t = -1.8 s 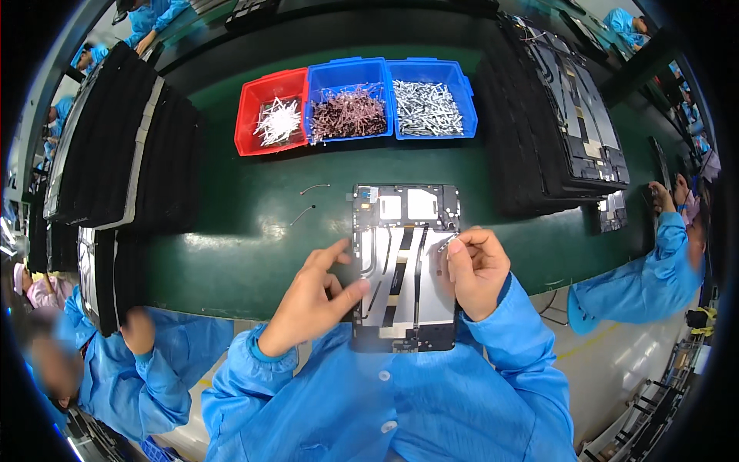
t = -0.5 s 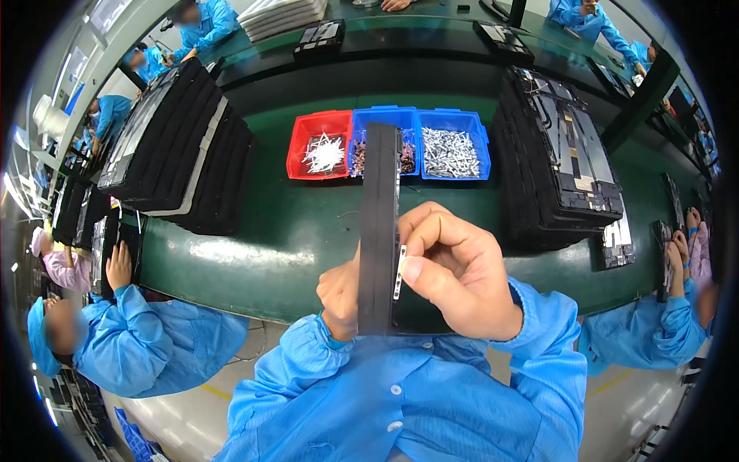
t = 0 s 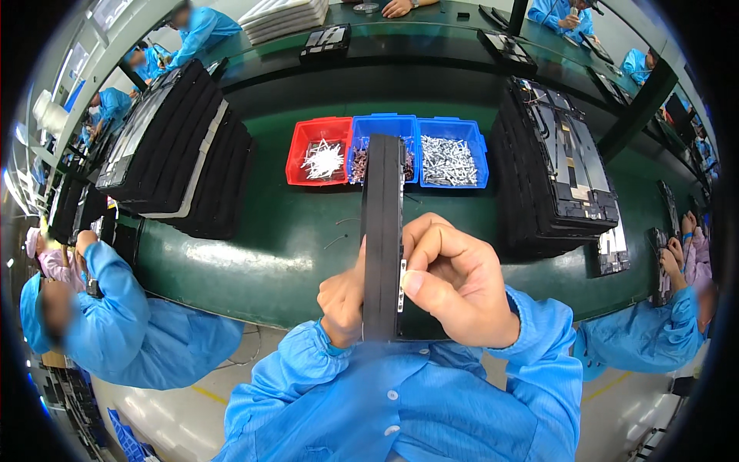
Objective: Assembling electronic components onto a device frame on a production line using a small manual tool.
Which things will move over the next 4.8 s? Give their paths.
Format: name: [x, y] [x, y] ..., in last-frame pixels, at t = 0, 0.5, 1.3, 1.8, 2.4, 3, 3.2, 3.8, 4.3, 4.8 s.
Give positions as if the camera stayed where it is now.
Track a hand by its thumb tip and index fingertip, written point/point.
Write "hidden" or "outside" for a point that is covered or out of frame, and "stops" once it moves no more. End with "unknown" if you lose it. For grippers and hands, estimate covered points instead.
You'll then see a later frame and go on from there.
tablet frame on black foam pad: [383, 237] [387, 237] [399, 242] [466, 204] [581, 147] [568, 152] stops
tablet frame on black foam pad: [612, 248] [612, 248] [612, 248] [612, 248] [612, 248] [618, 296] [618, 313] [616, 364] [452, 280] [422, 290]
small silver button strip: [402, 285] [406, 286] [420, 292] hidden hidden hidden hidden hidden hidden hidden
short thin wire: [346, 221] [346, 221] [346, 221] [346, 221] [346, 221] [346, 221] [346, 221] [361, 217] [357, 253] hidden
left hand: [380, 278]/[368, 241] [384, 277]/[370, 241] [391, 283]/[376, 245] [385, 214]/[410, 190] [575, 187]/[532, 150] [365, 232]/[366, 225] [334, 229]/[331, 220] [338, 222]/[335, 219] [336, 255]/[342, 249] [370, 272]/[374, 265]
right hand: [406, 283]/[413, 280] [409, 286]/[416, 281] [415, 323]/[426, 269] [552, 247]/[544, 203] [623, 173]/[611, 164] [599, 245]/[616, 224] [604, 240]/[620, 221] [535, 384]/[561, 313] [420, 327]/[478, 272] [425, 300]/[440, 263]

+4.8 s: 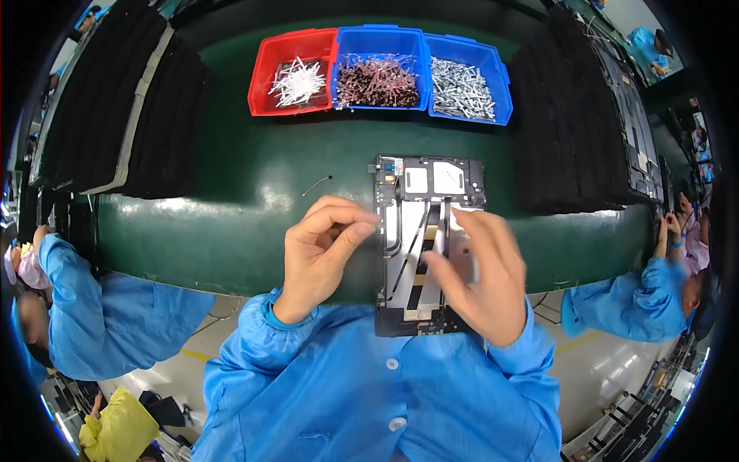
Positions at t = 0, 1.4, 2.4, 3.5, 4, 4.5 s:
left hand: [367, 228]/[372, 218] [369, 206]/[366, 207] [367, 210]/[362, 210] [378, 207]/[368, 203] [380, 199]/[370, 200] [367, 192]/[370, 195]
right hand: [437, 262]/[459, 218] [399, 212]/[400, 207] [400, 218]/[398, 211] [449, 122]/[454, 123] [473, 89]/[476, 91] [396, 182]/[391, 178]

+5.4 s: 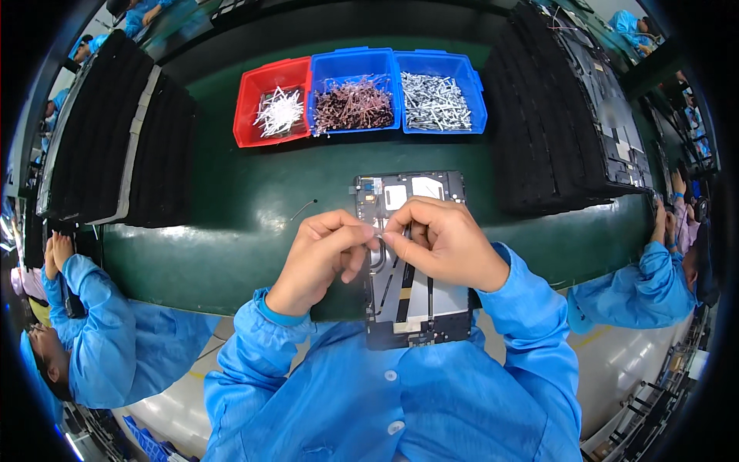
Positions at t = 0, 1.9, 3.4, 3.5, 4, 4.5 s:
tablet frame on black foam pad: [415, 259] [346, 190] [371, 200] [372, 202] [385, 202] [374, 195]
small silver button strip: [379, 234] [407, 297] [415, 289] [416, 288] [433, 283] [424, 284]
left hand: [366, 226]/[369, 234] [370, 252]/[365, 237] [370, 253]/[352, 213] [374, 252]/[354, 212] [379, 251]/[364, 211] [367, 248]/[352, 209]
right hand: [392, 235]/[394, 229] [422, 289]/[422, 278] [422, 288]/[431, 279] [424, 280]/[430, 271] [431, 266]/[428, 222] [446, 344]/[443, 220]

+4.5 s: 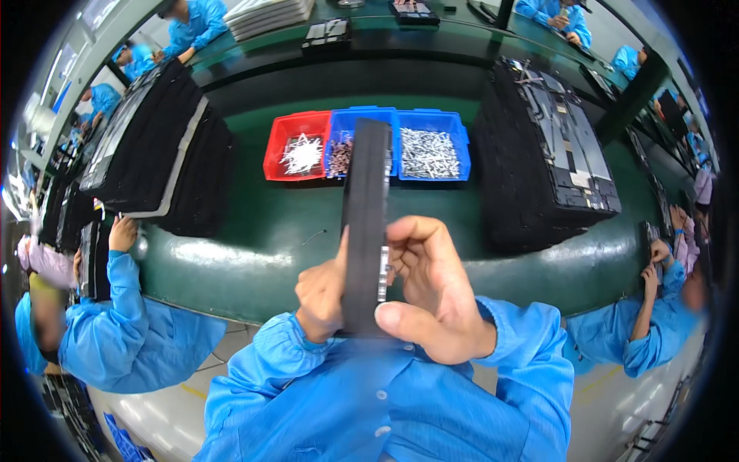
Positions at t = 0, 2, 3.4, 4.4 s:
tablet frame on black foam pad: [367, 226] [571, 125] hidden hidden
stack of black pads with one white layer: [156, 148] [156, 148] [147, 189] [143, 172]
left hand: [359, 271]/[349, 237] [395, 234]/[392, 230] [261, 198]/[254, 190] [203, 168]/[198, 166]

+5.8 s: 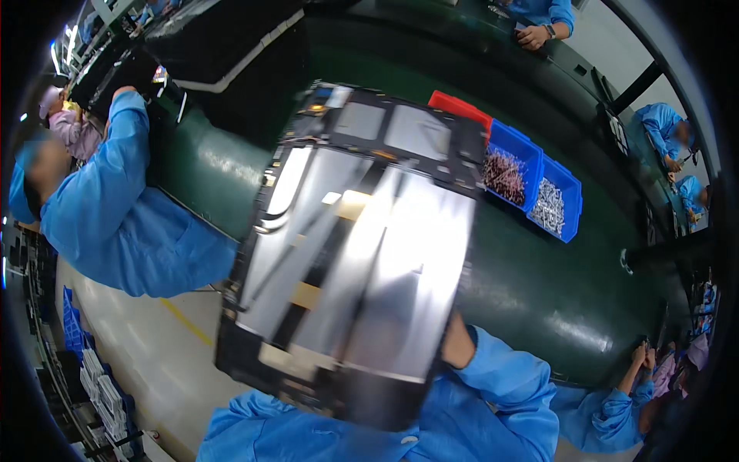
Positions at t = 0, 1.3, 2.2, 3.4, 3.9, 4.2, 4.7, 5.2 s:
tablet frame on black foam pad: [358, 248] [267, 42] hidden hidden hidden hidden hidden hidden
tablet frame on black foam pad: hidden hidden [623, 141] [608, 220] [564, 320] [553, 326] [502, 301] [495, 298]
tablet frame on black foam pad: hidden hidden [634, 304] [634, 304] [634, 304] [634, 304] [634, 304] [615, 293]
stack of tablet frames on black pads: [352, 266] [291, 77] [279, 70] stops
left hand: [313, 267]/[312, 259] [231, 138]/[234, 143] [489, 254]/[491, 260] [498, 263]/[503, 264] [516, 326]/[520, 324] [519, 343]/[522, 339] [431, 329]/[434, 328] [436, 295]/[442, 292]

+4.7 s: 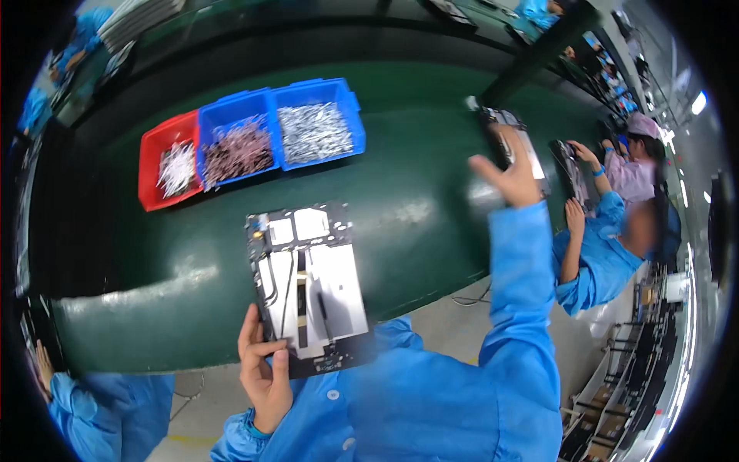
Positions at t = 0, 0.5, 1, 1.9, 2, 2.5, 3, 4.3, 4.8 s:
tablet frame on black foam pad: [307, 289] [291, 295] [323, 284] hidden hidden hidden hidden hidden hidden
tablet frame on black foam pad: [516, 148] [495, 150] [407, 242] [332, 272] [314, 280] [305, 288] [305, 288] [314, 282] [312, 282]
short thin wire: hidden hidden hidden hidden hidden [255, 295] [266, 268] [258, 259] [258, 259]
left hand: [281, 347]/[285, 344] [256, 318]/[259, 311] [320, 304]/[319, 297] [302, 309]/[304, 299] [280, 308]/[282, 297] [250, 300]/[249, 289] [253, 277]/[243, 247] [250, 264]/[247, 260] [252, 263]/[248, 261]
right hand: [477, 168]/[497, 137] [492, 185]/[520, 146] [398, 297]/[450, 213] [394, 275]/[394, 248] [379, 294]/[380, 265] [263, 308]/[250, 288] [279, 269]/[276, 260] stops

